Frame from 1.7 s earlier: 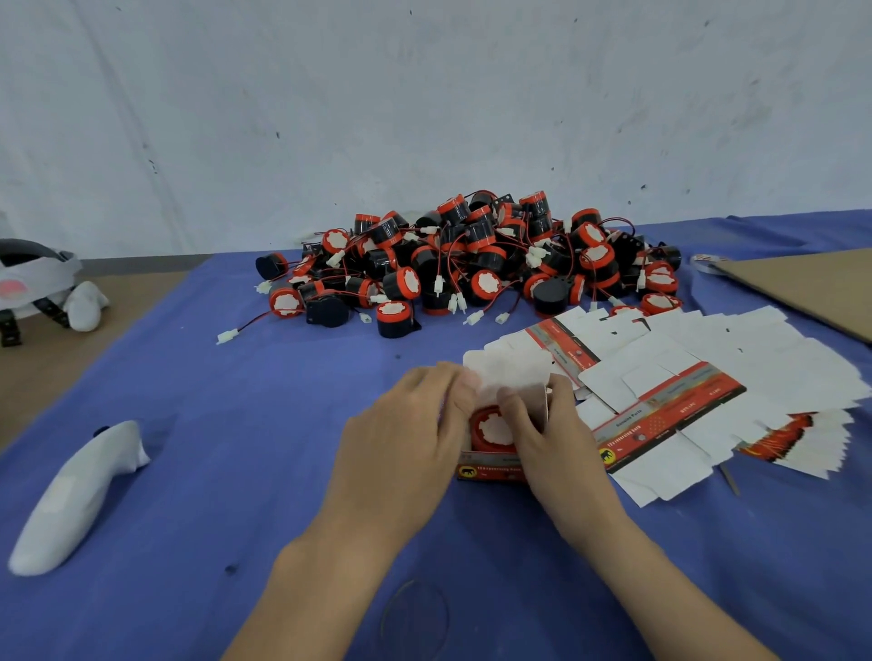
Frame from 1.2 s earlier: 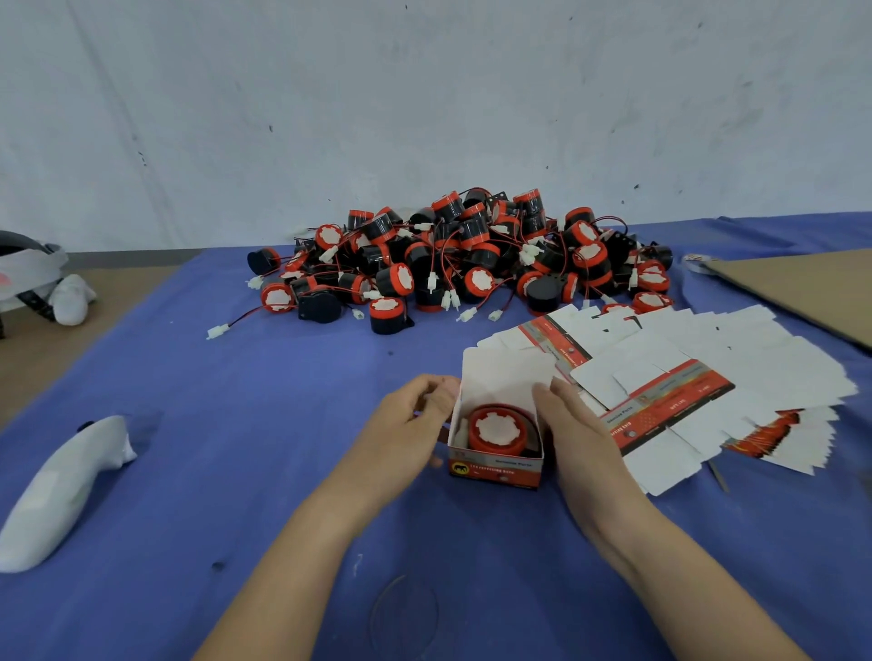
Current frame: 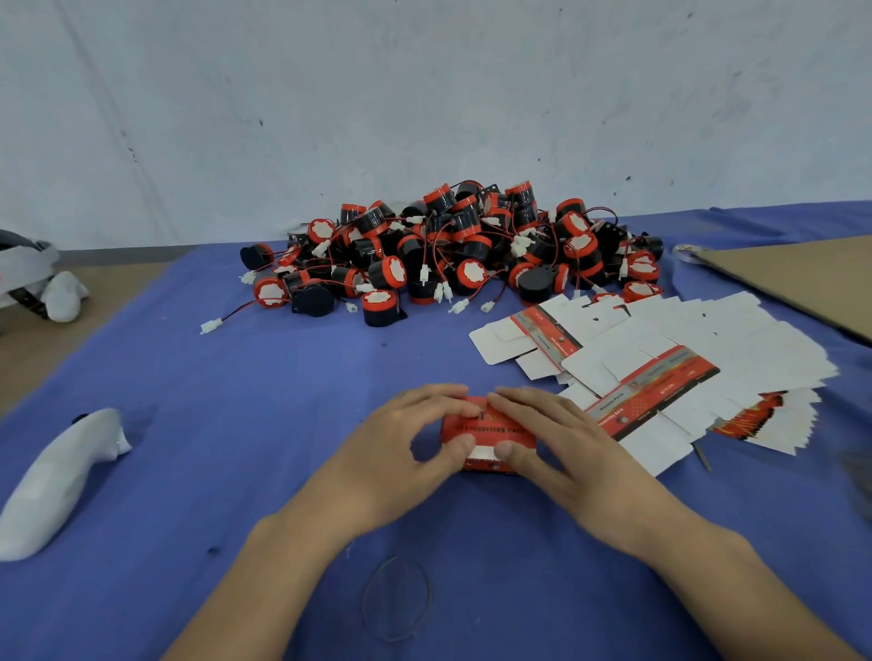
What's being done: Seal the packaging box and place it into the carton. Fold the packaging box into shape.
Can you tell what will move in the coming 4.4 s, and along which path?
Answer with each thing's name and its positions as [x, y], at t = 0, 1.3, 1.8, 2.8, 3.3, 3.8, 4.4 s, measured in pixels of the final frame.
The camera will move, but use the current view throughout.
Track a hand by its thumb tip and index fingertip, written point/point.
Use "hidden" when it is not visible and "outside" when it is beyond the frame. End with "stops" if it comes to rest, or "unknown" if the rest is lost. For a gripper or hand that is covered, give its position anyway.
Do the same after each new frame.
red and white packaging box: [486, 436] [490, 443] [491, 441] [526, 391] outside hidden hidden
red and white packaging box: [649, 391] [649, 391] [649, 391] [649, 391] [649, 391] [649, 391] [670, 375]
left hand: [471, 436]/[483, 407] [466, 441]/[490, 423] [478, 441]/[495, 420] [483, 338]/[518, 369] outside outside [504, 411]/[501, 401]
right hand: [502, 450]/[483, 393] [504, 468]/[483, 403] [512, 453]/[482, 410] [560, 357]/[528, 362] outside outside/[846, 420] [568, 396]/[597, 345]

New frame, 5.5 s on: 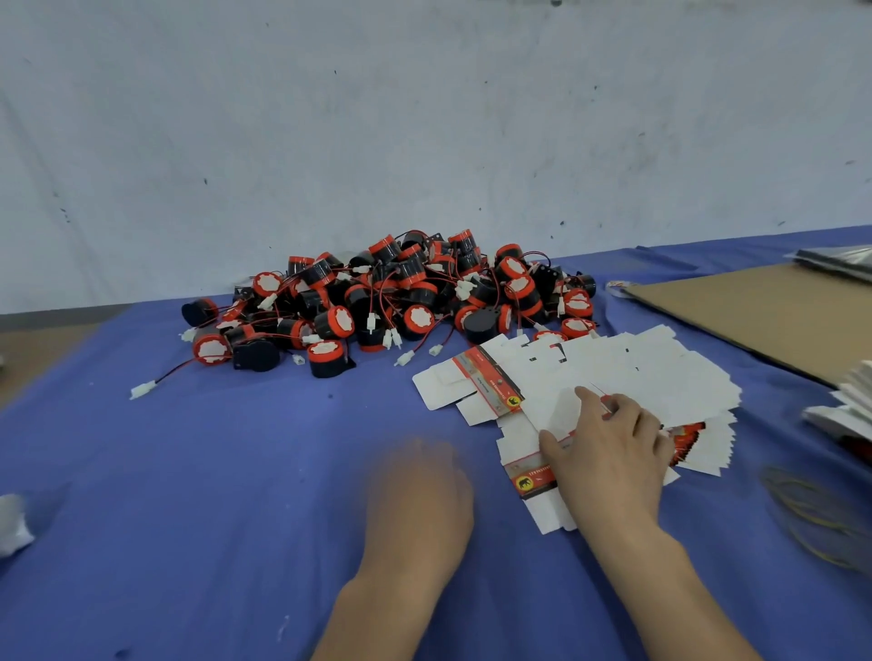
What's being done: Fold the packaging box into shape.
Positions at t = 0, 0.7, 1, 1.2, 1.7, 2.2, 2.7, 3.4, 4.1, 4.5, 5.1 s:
red and white packaging box: [579, 447] [548, 439] [527, 413] [516, 419] [498, 418] [489, 425] [487, 436] [463, 417] [466, 394] [431, 401] [412, 438]
left hand: [456, 461]/[452, 444] [498, 443]/[498, 408] [484, 403]/[489, 381] [497, 393]/[517, 387] [487, 411]/[489, 373] [499, 433]/[500, 371] [506, 447]/[470, 400] [425, 399]/[422, 379] [518, 458]/[443, 355] [492, 441]/[378, 325] [413, 400]/[405, 340]
right hand: [546, 424]/[588, 383] [541, 408]/[592, 361] [520, 372]/[582, 331] [508, 367]/[562, 332] [520, 378]/[524, 334] [500, 383]/[484, 350] [511, 370]/[507, 358] [505, 373]/[506, 339] [508, 378]/[470, 379] [468, 387]/[439, 403] [436, 407]/[428, 348]

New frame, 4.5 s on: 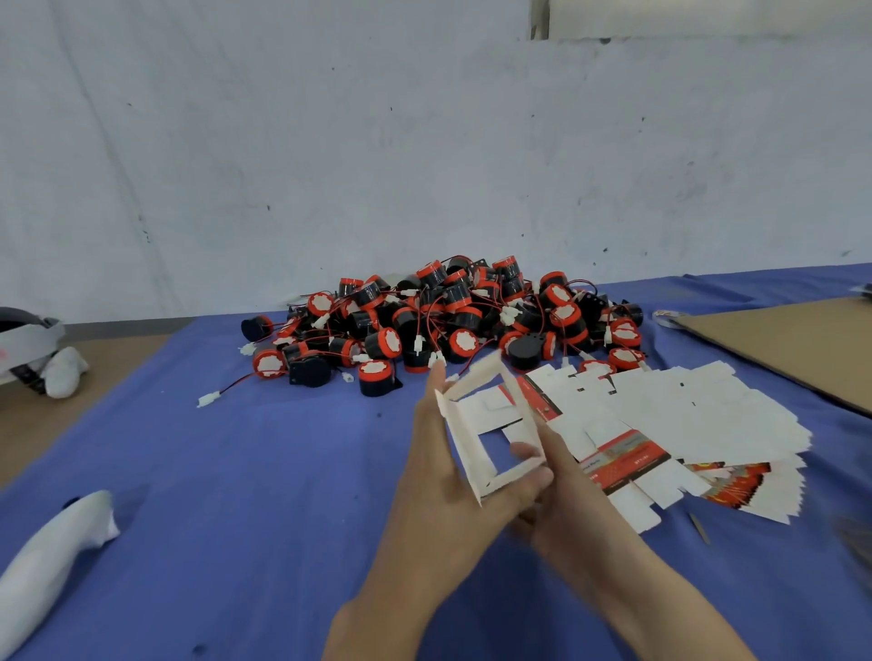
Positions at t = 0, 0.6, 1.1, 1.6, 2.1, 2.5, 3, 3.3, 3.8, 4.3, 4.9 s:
red and white packaging box: [490, 429] [483, 470] [517, 415] [470, 452] [520, 491] [543, 501] [529, 495] [532, 494] [537, 487] [530, 483] [506, 468]
left hand: [555, 474]/[445, 354] [495, 432]/[479, 372] [510, 427]/[497, 409] [482, 423]/[451, 380] [510, 426]/[532, 392] [527, 454]/[545, 404] [507, 433]/[518, 431] [502, 420]/[533, 419] [530, 444]/[544, 438] [514, 428]/[542, 428] [477, 421]/[499, 426]
right hand: [526, 418]/[494, 431] [511, 439]/[495, 380] [483, 443]/[580, 361] [533, 452]/[535, 376] [548, 440]/[508, 407] [577, 436]/[523, 441] [496, 472]/[507, 397] [522, 477]/[510, 430] [532, 470]/[536, 399] [528, 476]/[536, 394] [533, 466]/[522, 399]

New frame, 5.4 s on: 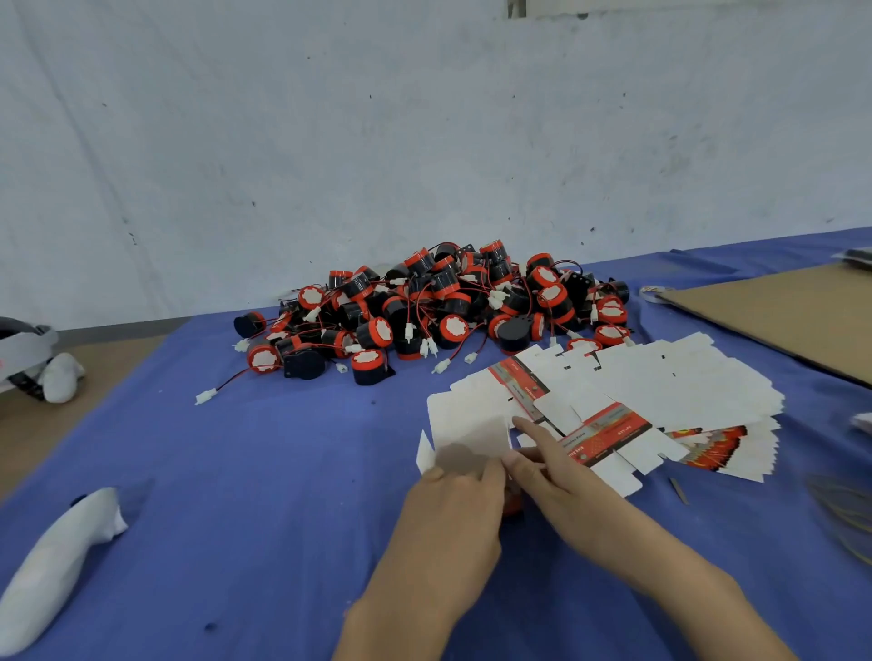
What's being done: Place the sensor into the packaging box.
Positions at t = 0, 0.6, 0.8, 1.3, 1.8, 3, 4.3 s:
red and white packaging box: [471, 457] [463, 482] [465, 445] [472, 439] [472, 439] hidden [486, 440]
round red and black sensor: [369, 367] [369, 367] [369, 367] [377, 364] [416, 300] [526, 372] [453, 404]
left hand: [477, 488]/[503, 466] [369, 375]/[397, 381] [369, 374]/[356, 361] [389, 373]/[377, 367] [446, 300]/[392, 267] [486, 354]/[496, 347] [447, 385]/[422, 400]
right hand: [504, 449]/[500, 415] [472, 482]/[465, 423] [462, 453]/[468, 404] [515, 389]/[515, 351] [541, 346]/[536, 306] [544, 372]/[539, 325] [456, 487]/[475, 431]

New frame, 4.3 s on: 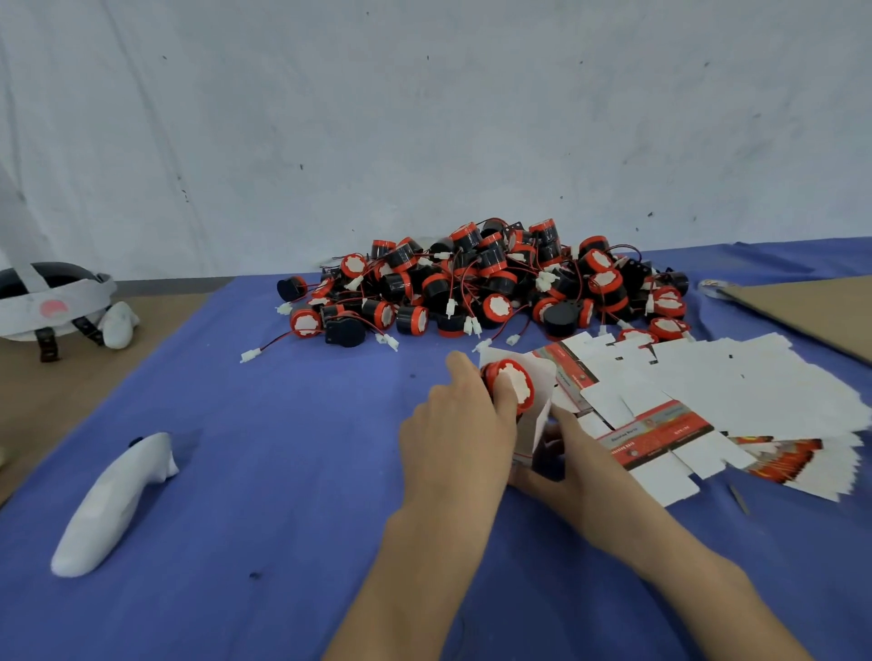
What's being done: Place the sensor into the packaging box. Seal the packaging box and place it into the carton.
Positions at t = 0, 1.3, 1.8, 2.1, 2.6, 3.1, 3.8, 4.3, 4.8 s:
red and white packaging box: [531, 425] [552, 437] [553, 437] [553, 436] [556, 436] [551, 435] [528, 446] [525, 462] [525, 474]
round red and black sensor: [508, 386] [542, 439] [544, 437] [543, 438] [546, 439] [544, 441] [527, 444] hidden hidden
left hand: [502, 365]/[473, 379] [533, 401]/[529, 391] [522, 420]/[516, 413] [521, 415]/[505, 410] [529, 431]/[515, 423] [530, 432]/[498, 450] [475, 393]/[493, 389] [496, 418]/[515, 411] [504, 454]/[521, 432]
right hand: [499, 470]/[522, 415] [556, 422]/[571, 402] [559, 424]/[565, 395] [556, 424]/[564, 391] [559, 424]/[566, 396] [555, 427]/[560, 390] [560, 397]/[520, 390] [539, 426]/[530, 407] [557, 466]/[530, 436]

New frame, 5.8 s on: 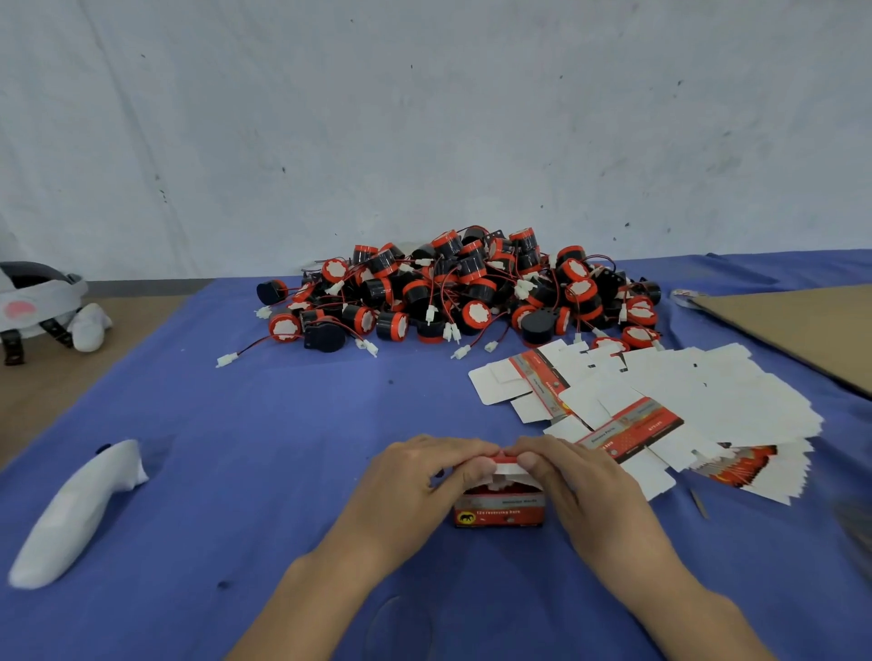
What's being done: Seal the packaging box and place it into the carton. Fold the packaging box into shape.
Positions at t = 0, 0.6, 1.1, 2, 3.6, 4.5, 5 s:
red and white packaging box: [500, 495] [498, 487] [494, 487] [500, 436] hidden hidden hidden
red and white packaging box: [620, 436] [620, 436] [620, 436] [620, 436] [620, 436] [581, 408] [543, 422]
left hand: [492, 458]/[506, 432] [478, 483]/[497, 457] [469, 494]/[498, 465] [461, 394]/[484, 412] [623, 385]/[645, 377] [526, 384]/[516, 354] [531, 387]/[528, 368]
right hand: [529, 461]/[502, 459] [524, 491]/[496, 469] [521, 503]/[500, 478] [519, 413]/[497, 410] [713, 389]/[691, 382] [609, 385]/[630, 351] [555, 385]/[573, 348]

